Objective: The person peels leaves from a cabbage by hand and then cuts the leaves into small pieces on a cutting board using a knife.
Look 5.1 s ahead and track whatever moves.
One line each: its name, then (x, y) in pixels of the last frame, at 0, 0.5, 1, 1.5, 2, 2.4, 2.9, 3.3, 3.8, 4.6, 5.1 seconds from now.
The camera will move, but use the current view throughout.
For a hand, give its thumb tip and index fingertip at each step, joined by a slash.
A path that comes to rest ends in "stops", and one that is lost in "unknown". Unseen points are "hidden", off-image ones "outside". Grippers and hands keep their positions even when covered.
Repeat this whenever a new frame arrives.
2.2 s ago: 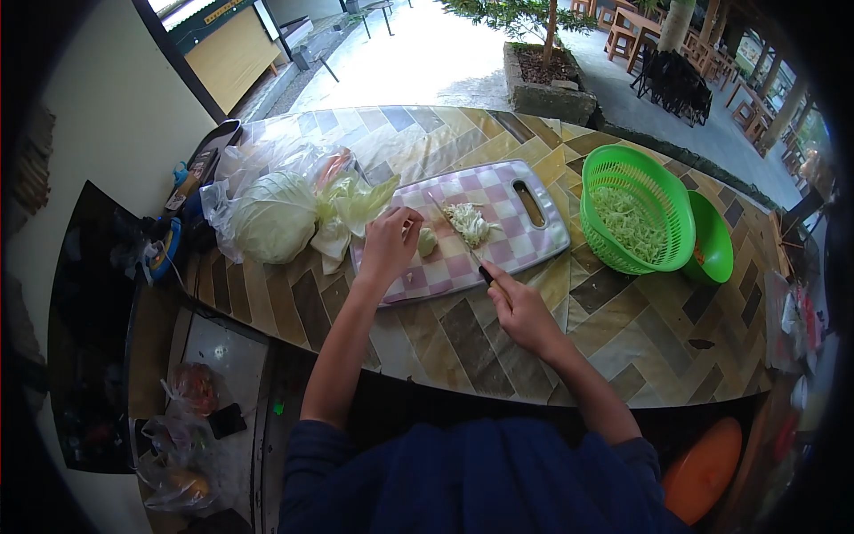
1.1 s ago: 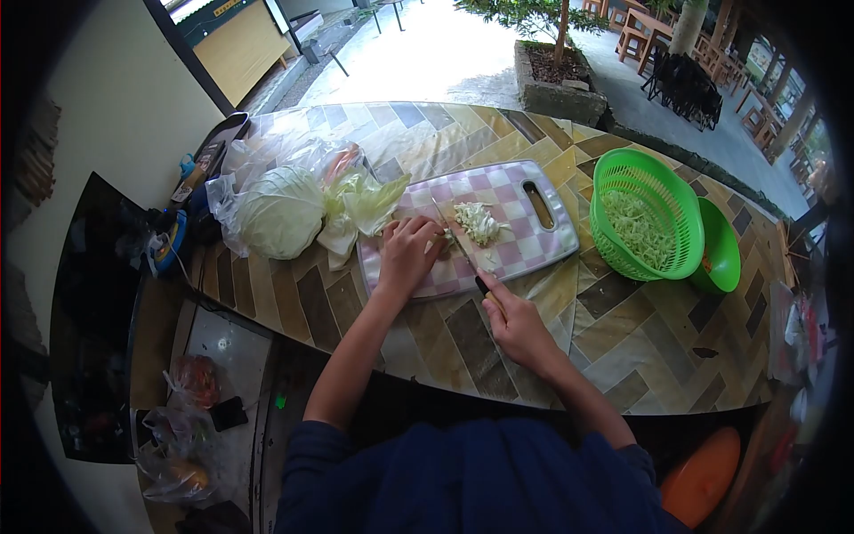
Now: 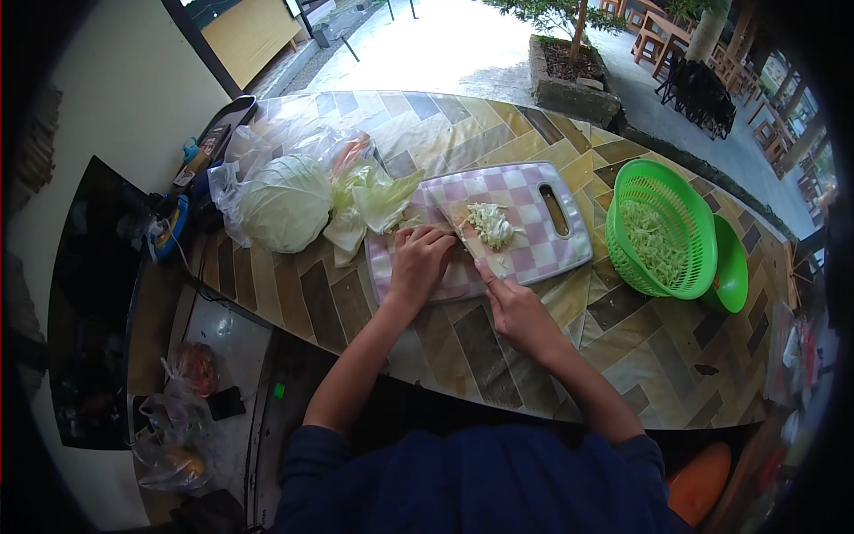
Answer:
kitchen knife with black handle: (462, 238) (476, 240) (467, 255) (466, 242) (469, 261) (463, 253) (464, 247) (459, 250) (479, 241) (459, 258) (474, 245)
right hand: (490, 296)/(481, 259) (501, 294)/(496, 257) (479, 312)/(478, 272) (481, 296)/(478, 259) (492, 314)/(488, 274) (484, 311)/(479, 273) (484, 300)/(479, 262) (479, 305)/(476, 267) (498, 306)/(499, 264) (467, 309)/(468, 270) (489, 298)/(490, 261)

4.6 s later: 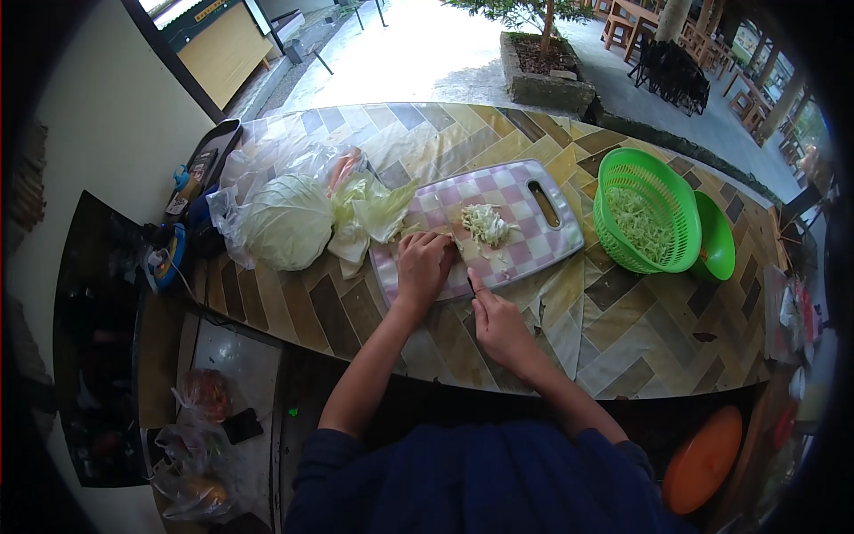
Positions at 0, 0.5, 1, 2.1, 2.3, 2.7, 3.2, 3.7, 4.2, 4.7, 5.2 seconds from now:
kitchen knife with black handle: (462, 258) (475, 244) (464, 260) (465, 249) (462, 257) (456, 251) (458, 250) (461, 258) stops
right hand: (474, 304)/(471, 268) (494, 292)/(491, 257) (484, 305)/(477, 270) (490, 294)/(483, 259) (486, 304)/(478, 269) (481, 301)/(472, 266) (477, 294)/(470, 259) (479, 305)/(474, 268) (469, 303)/(468, 267) (490, 299)/(482, 263) (486, 314)/(478, 276)

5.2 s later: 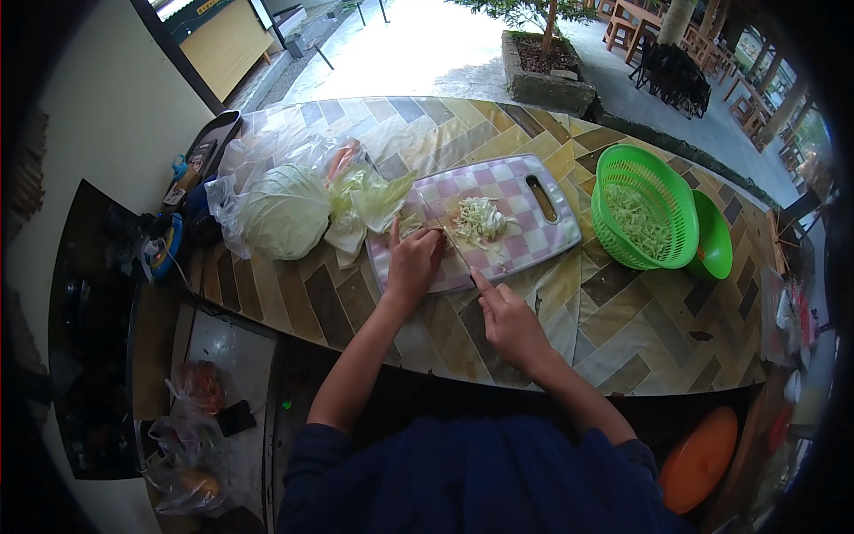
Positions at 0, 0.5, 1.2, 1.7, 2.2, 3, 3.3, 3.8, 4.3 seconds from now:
right hand: (482, 306)/(475, 267) (478, 306)/(468, 266) (469, 292)/(461, 256) (478, 289)/(470, 253) (487, 287)/(482, 252) (471, 297)/(463, 260) (486, 293)/(479, 256) (470, 313)/(463, 268) (467, 299)/(459, 257)

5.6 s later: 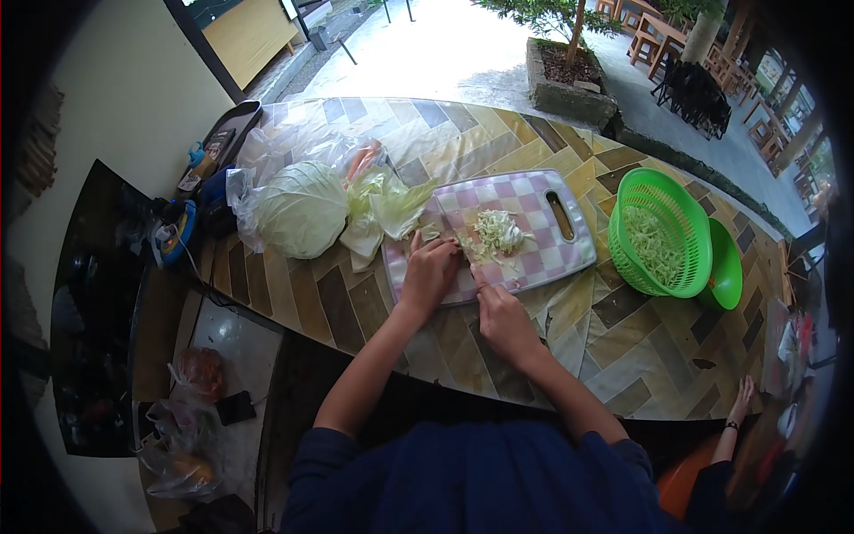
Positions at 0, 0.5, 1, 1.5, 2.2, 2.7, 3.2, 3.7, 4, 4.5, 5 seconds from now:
kitchen knife with black handle: (464, 251) (475, 255) (466, 262) (464, 256) (468, 261) (466, 261) (470, 259) (481, 259) (471, 261) stops
right hand: (480, 301)/(474, 264) (490, 303)/(490, 268) (478, 323)/(478, 282) (474, 309)/(474, 271) (488, 318)/(485, 281) (484, 316)/(477, 277) (494, 315)/(488, 278) (501, 310)/(499, 272) (491, 313)/(489, 276) (481, 322)/(481, 283) (478, 324)/(477, 283)

